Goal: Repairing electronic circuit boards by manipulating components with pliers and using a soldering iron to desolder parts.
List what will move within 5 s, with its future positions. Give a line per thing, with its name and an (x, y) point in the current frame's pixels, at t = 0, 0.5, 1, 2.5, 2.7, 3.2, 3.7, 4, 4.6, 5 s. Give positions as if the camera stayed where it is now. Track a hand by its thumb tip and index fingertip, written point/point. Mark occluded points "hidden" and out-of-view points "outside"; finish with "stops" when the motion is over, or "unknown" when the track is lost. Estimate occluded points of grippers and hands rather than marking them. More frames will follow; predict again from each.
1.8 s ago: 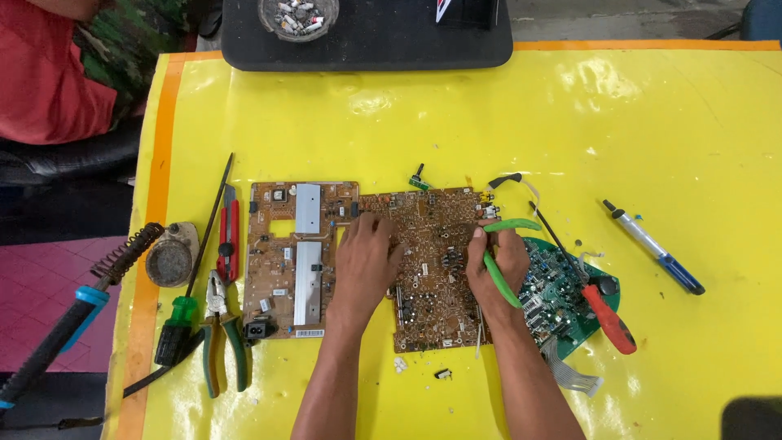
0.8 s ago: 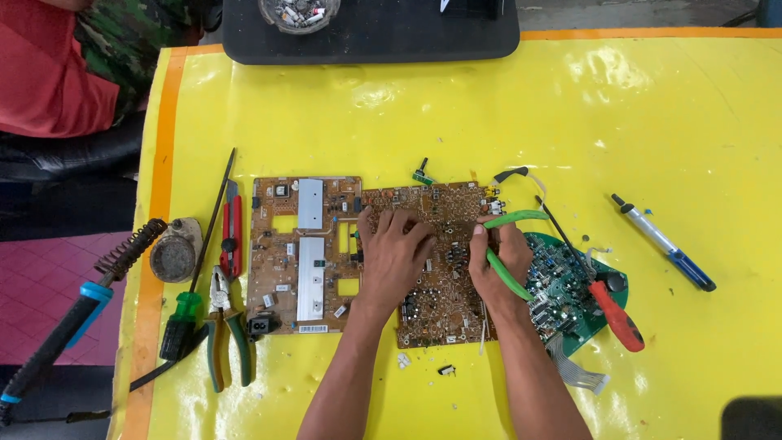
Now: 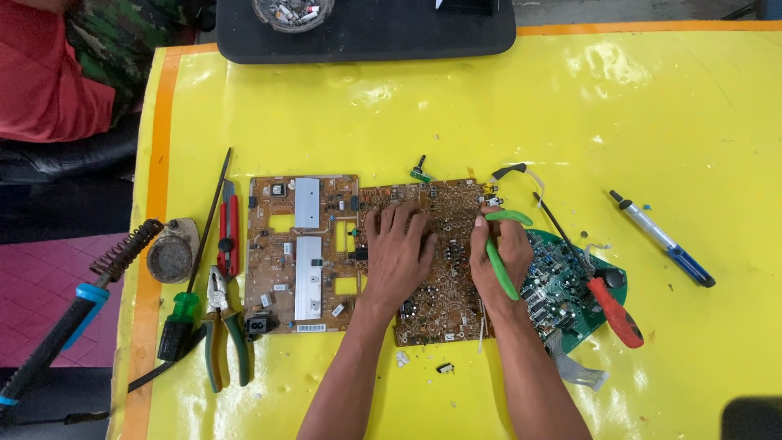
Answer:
green-handled needle-nose pliers: (490, 238) (493, 238) (491, 241) (494, 242) (497, 244) (494, 243) (493, 247) (476, 251) (478, 244) (479, 244)
left hand: (432, 233)/(428, 221) (403, 226)/(398, 221) (399, 237)/(397, 224) (389, 230)/(383, 232) (393, 233)/(382, 235) (395, 231)/(381, 227) (401, 256)/(384, 216) (409, 261)/(406, 233) (397, 264)/(409, 257) (400, 260)/(405, 256)
right hand: (485, 218)/(483, 211) (490, 221)/(486, 214) (486, 222)/(484, 217) (492, 220)/(488, 215) (492, 221)/(490, 218) (490, 220)/(487, 217) (491, 222)/(487, 219) (463, 230)/(457, 224) stops

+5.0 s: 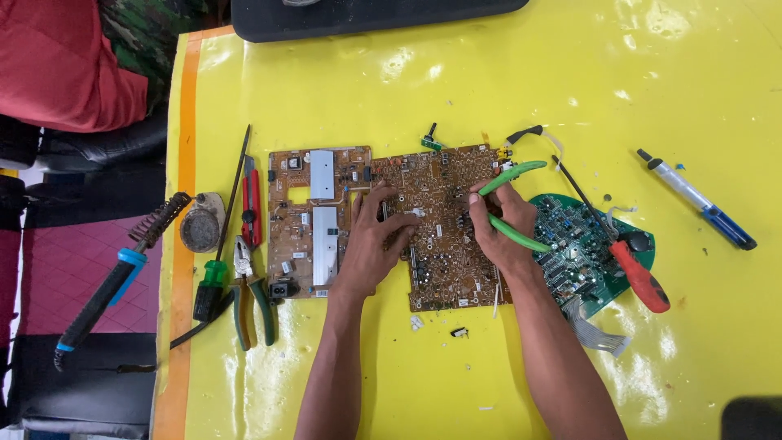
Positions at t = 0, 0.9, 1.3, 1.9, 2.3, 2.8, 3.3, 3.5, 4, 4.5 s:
left hand: (411, 228)/(416, 223) (420, 229)/(414, 221) (416, 222)/(407, 209) (414, 226)/(413, 222) (414, 217)/(403, 202) (396, 223)/(401, 213) (403, 217)/(399, 212) (395, 220)/(400, 211) (385, 228)/(384, 203) (386, 221)/(387, 209)
right hand: (478, 194)/(472, 187) (492, 188)/(490, 184) (497, 185)/(493, 181) stops

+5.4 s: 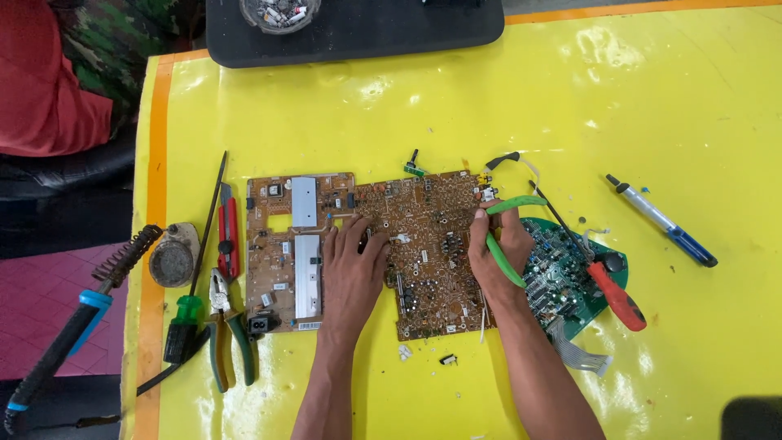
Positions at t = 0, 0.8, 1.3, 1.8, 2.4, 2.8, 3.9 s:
left hand: (387, 244)/(387, 238) (399, 250)/(398, 243) (404, 251)/(395, 245) (393, 242)/(385, 231) (396, 242)/(386, 233) (391, 244)/(389, 234) (390, 249)/(397, 227)
right hand: (487, 211)/(482, 208) (479, 214)/(473, 209) (478, 213)/(474, 210) (483, 210)/(480, 203) (482, 210)/(483, 200) (476, 211)/(478, 204) (468, 214)/(467, 206)

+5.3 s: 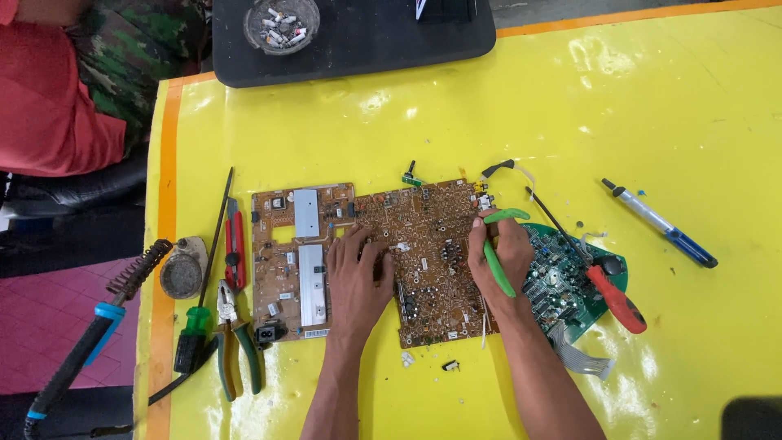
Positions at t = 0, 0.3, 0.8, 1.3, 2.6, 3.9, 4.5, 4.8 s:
green-handled needle-nose pliers: (489, 240) (490, 240) (485, 242) (477, 241) (457, 255) (458, 258) (452, 258) (452, 257)
left hand: (389, 255)/(385, 247) (382, 255)/(384, 247) (386, 254)/(385, 249) (390, 256)/(390, 234) (412, 264)/(413, 256) (414, 258)/(409, 255) stops
right hand: (483, 218)/(481, 214) (483, 219)/(482, 215) (479, 221)/(475, 220) (463, 221)/(462, 214) (440, 241)/(437, 240) (440, 243)/(438, 242) (431, 243)/(428, 240) (434, 246)/(432, 241)

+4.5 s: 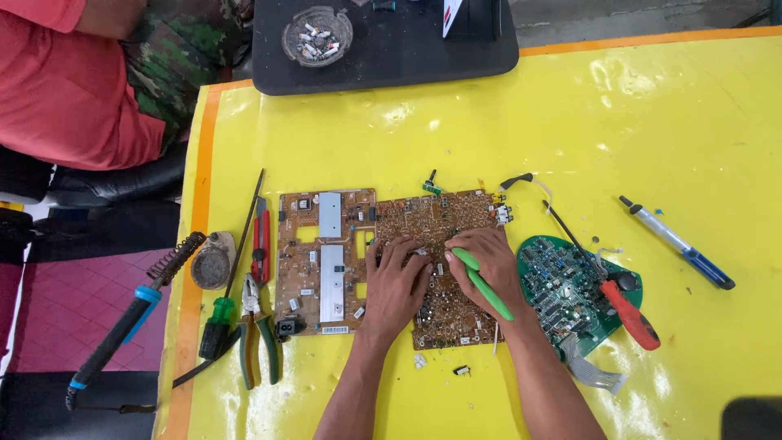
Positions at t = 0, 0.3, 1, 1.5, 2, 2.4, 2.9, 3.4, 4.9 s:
green-handled needle-nose pliers: (469, 265) (469, 264) (473, 266) (472, 268) (474, 265) (476, 265) (487, 260) (497, 255) (505, 255)
right hand: (449, 250)/(446, 246) (452, 252)/(450, 248) (455, 252)/(454, 249) (453, 254)/(453, 252) (457, 250)/(457, 249) (458, 250)/(459, 251) (468, 246)/(467, 242) (481, 236)/(479, 232) (497, 232)/(493, 233)

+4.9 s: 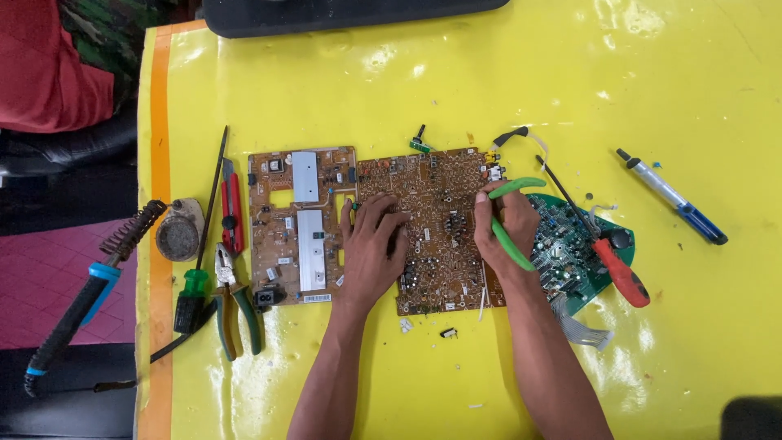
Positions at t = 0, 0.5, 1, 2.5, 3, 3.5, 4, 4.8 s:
green-handled needle-nose pliers: (495, 215) (490, 216) (487, 216) (491, 211) (497, 210) (497, 209) (499, 208) (536, 178)
left hand: (403, 226)/(407, 218) (424, 234)/(410, 223) (426, 241)/(423, 236) (424, 230)/(409, 227) (416, 234)/(409, 226) (418, 233)/(410, 230) (424, 231)/(412, 216) (427, 231)/(416, 216)
right hand: (487, 191)/(482, 192) (478, 193)/(473, 192) (474, 192)/(472, 189) (478, 190)/(479, 184) (482, 187)/(489, 184) (483, 187)/(489, 183) (492, 184)/(490, 179) (519, 175)/(521, 177)

